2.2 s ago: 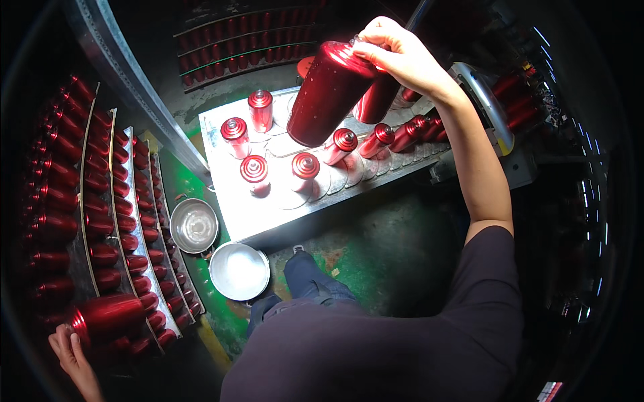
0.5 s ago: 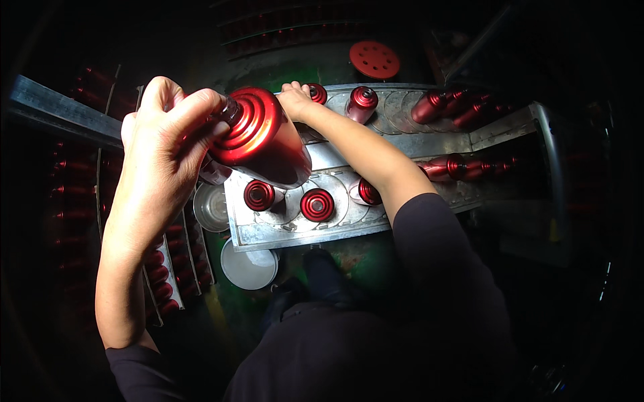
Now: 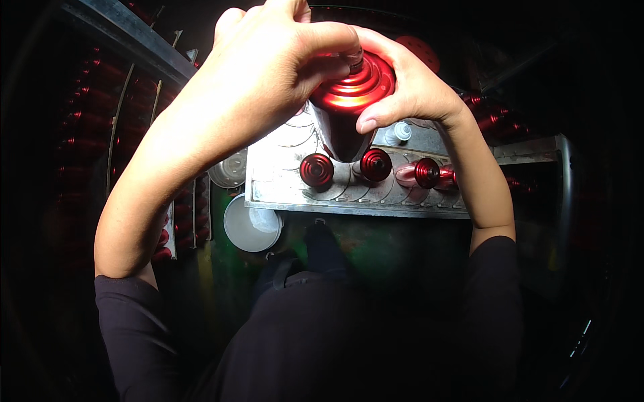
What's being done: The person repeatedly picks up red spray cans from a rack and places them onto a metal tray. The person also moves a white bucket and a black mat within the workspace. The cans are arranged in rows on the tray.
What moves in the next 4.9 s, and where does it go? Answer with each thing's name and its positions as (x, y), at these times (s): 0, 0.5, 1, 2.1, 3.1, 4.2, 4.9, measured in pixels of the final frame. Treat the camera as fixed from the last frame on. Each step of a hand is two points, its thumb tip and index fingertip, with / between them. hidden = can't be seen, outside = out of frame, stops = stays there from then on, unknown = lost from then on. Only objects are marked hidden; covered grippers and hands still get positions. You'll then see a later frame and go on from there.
red metallic bottle: (350, 103) (405, 92) (358, 71) (335, 97) hidden hidden hidden
red metallic bottle: (316, 111) (317, 142) (309, 170) (432, 184) hidden hidden hidden
red metallic bottle: hidden hidden hidden hidden (52, 293) (43, 274) (68, 288)
left hand: (337, 70)/(351, 52) (281, 131)/(322, 89) (320, 195)/(334, 179) (246, 269)/(248, 263) (108, 321)/(101, 316) (76, 289)/(67, 296) (69, 290)/(60, 282)
right hand: (353, 130)/(322, 42) (398, 90)/(397, 45) (346, 65)/(358, 44) (347, 131)/(354, 112) (135, 290)/(132, 280) (57, 266)/(49, 244) (92, 290)/(83, 263)

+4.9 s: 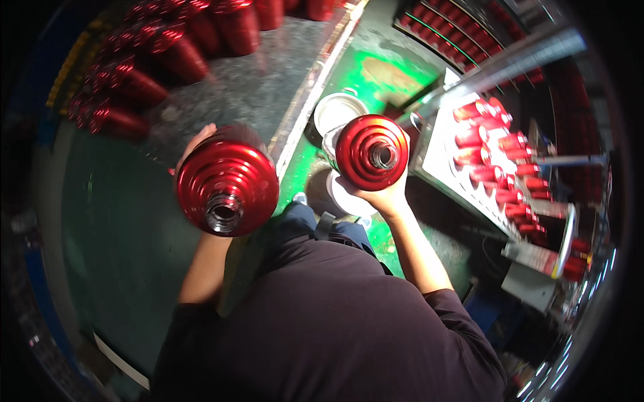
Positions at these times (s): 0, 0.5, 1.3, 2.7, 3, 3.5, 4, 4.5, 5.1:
red metallic bottle: (227, 181) (458, 204) (420, 218) (513, 187) (524, 171) (534, 117) (497, 117) (476, 128) (519, 169)
red metallic bottle: (371, 152) (463, 227) (456, 243) (515, 213) (520, 199) (517, 209) (511, 225) (513, 221) (527, 219)
left hand: (251, 160)/(217, 129) (409, 220)/(408, 176) (397, 199)/(390, 208) (495, 188)/(487, 169) (508, 178)/(501, 149) (533, 133)/(535, 108) (494, 125)/(490, 106) (466, 139)/(465, 118) (505, 232)/(507, 204)
right hand: (340, 182)/(375, 130) (438, 234)/(450, 205) (441, 233)/(431, 228) (496, 217)/(503, 205) (499, 200)/(508, 195) (504, 213)/(511, 209) (503, 229)/(509, 229) (504, 226)/(510, 224) (516, 224)/(518, 215)

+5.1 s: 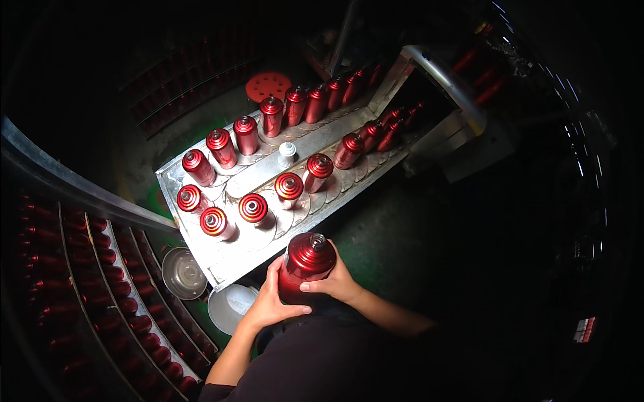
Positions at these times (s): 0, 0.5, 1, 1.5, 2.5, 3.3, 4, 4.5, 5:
red metallic bottle: (305, 267) (304, 274) (302, 277) (423, 129) (346, 89) (313, 92) hidden hidden hidden
left hand: (305, 304)/(278, 255) (310, 309)/(291, 263) (309, 308)/(286, 266) (290, 299)/(275, 274) (245, 364)/(242, 364) (258, 366)/(255, 366) (255, 367)/(251, 365) (252, 401)/(253, 401) outside
right hand: (302, 286)/(310, 242) (315, 264)/(312, 240) (311, 264)/(319, 259) (442, 102)/(452, 112) (348, 71)/(355, 73) (315, 75)/(320, 73) (256, 252)/(263, 249) (264, 315)/(271, 297) (243, 294)/(253, 287)

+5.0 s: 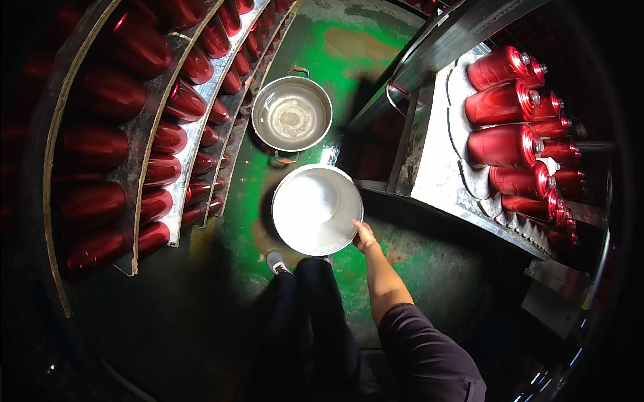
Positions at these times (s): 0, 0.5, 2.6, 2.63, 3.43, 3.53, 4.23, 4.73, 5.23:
white plastic bucket: (317, 210) (310, 214) (63, 348) (58, 344) hidden hidden hidden hidden hidden
left hand: (238, 367)/(236, 364) (240, 373)/(237, 371) (91, 370)/(90, 365) (91, 370)/(90, 366) (54, 314)/(55, 315) (36, 288)/(36, 288) (14, 209)/(14, 212) (18, 113)/(20, 114) (31, 75)/(30, 77)
right hand: (350, 219)/(356, 220) (356, 210)/(346, 215) (53, 347)/(56, 342) (48, 344)/(51, 339) unknown

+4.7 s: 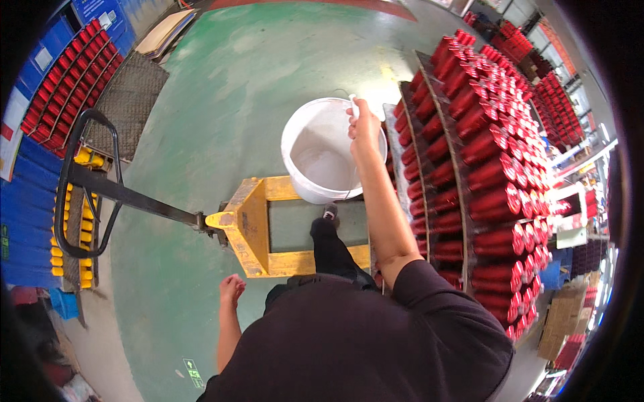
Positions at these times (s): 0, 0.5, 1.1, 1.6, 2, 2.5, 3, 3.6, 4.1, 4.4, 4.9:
white plastic bucket: (330, 151) (335, 74) (342, 30) (363, 31) (397, 41) (436, 57) (462, 87) (483, 116) (488, 141) stops
left hand: (235, 276)/(236, 276) (242, 213)/(243, 216) (226, 62)/(226, 64) (277, 29)/(277, 30) (308, 21)/(307, 21) (400, 25)/(400, 27) (438, 44)/(438, 46) (469, 73)/(469, 74) (476, 82)/(475, 83) (480, 85)/(480, 87) (502, 105)/(501, 108)
right hand: (358, 99)/(352, 107) (345, 33)/(341, 39) (355, 6)/(353, 11) (379, 10)/(375, 14) (413, 24)/(409, 26) (454, 44)/(449, 47) (480, 75)/(476, 79) (500, 109)/(497, 110) (501, 130)/(497, 134) (497, 129)/(493, 137) (500, 110)/(498, 115)

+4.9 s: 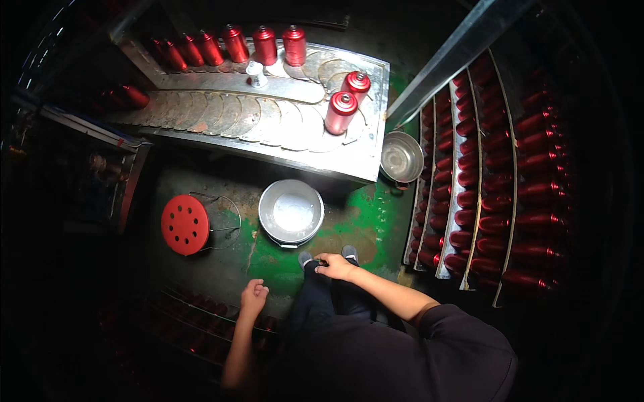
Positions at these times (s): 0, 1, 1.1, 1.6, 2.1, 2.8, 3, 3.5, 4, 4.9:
red metallic bottle: hidden (508, 245) (510, 246) (402, 230) (295, 248) (265, 114) (276, 117) (277, 132) stops
red metallic bottle: hidden (517, 280) (516, 280) (482, 257) (369, 236) (318, 106) (322, 108) (345, 116) stops
red metallic bottle: hidden (531, 218) (531, 218) (531, 218) (531, 218) (531, 218) (531, 218) (531, 218) (531, 218) (425, 225)
red metallic bottle: hidden (527, 284) (527, 284) (527, 284) (527, 284) (527, 284) (527, 284) (527, 284) (527, 284) (471, 244)
left hand: (267, 288)/(262, 281) (524, 262)/(535, 235) (525, 262)/(534, 235) (459, 248)/(446, 224) (302, 240)/(313, 236) (279, 114)/(245, 103) (288, 114)/(259, 101) (299, 151)/(280, 142) (517, 230)/(528, 201) (447, 228)/(428, 205)
right hand: (315, 271)/(315, 258) (513, 270)/(524, 283) (512, 273)/(524, 280) (494, 261)/(489, 239) (375, 214)/(357, 227) (302, 121)/(321, 102) (302, 116)/(325, 99) (341, 162)/(364, 144) (527, 276)/(541, 297) (500, 238)/(486, 223)

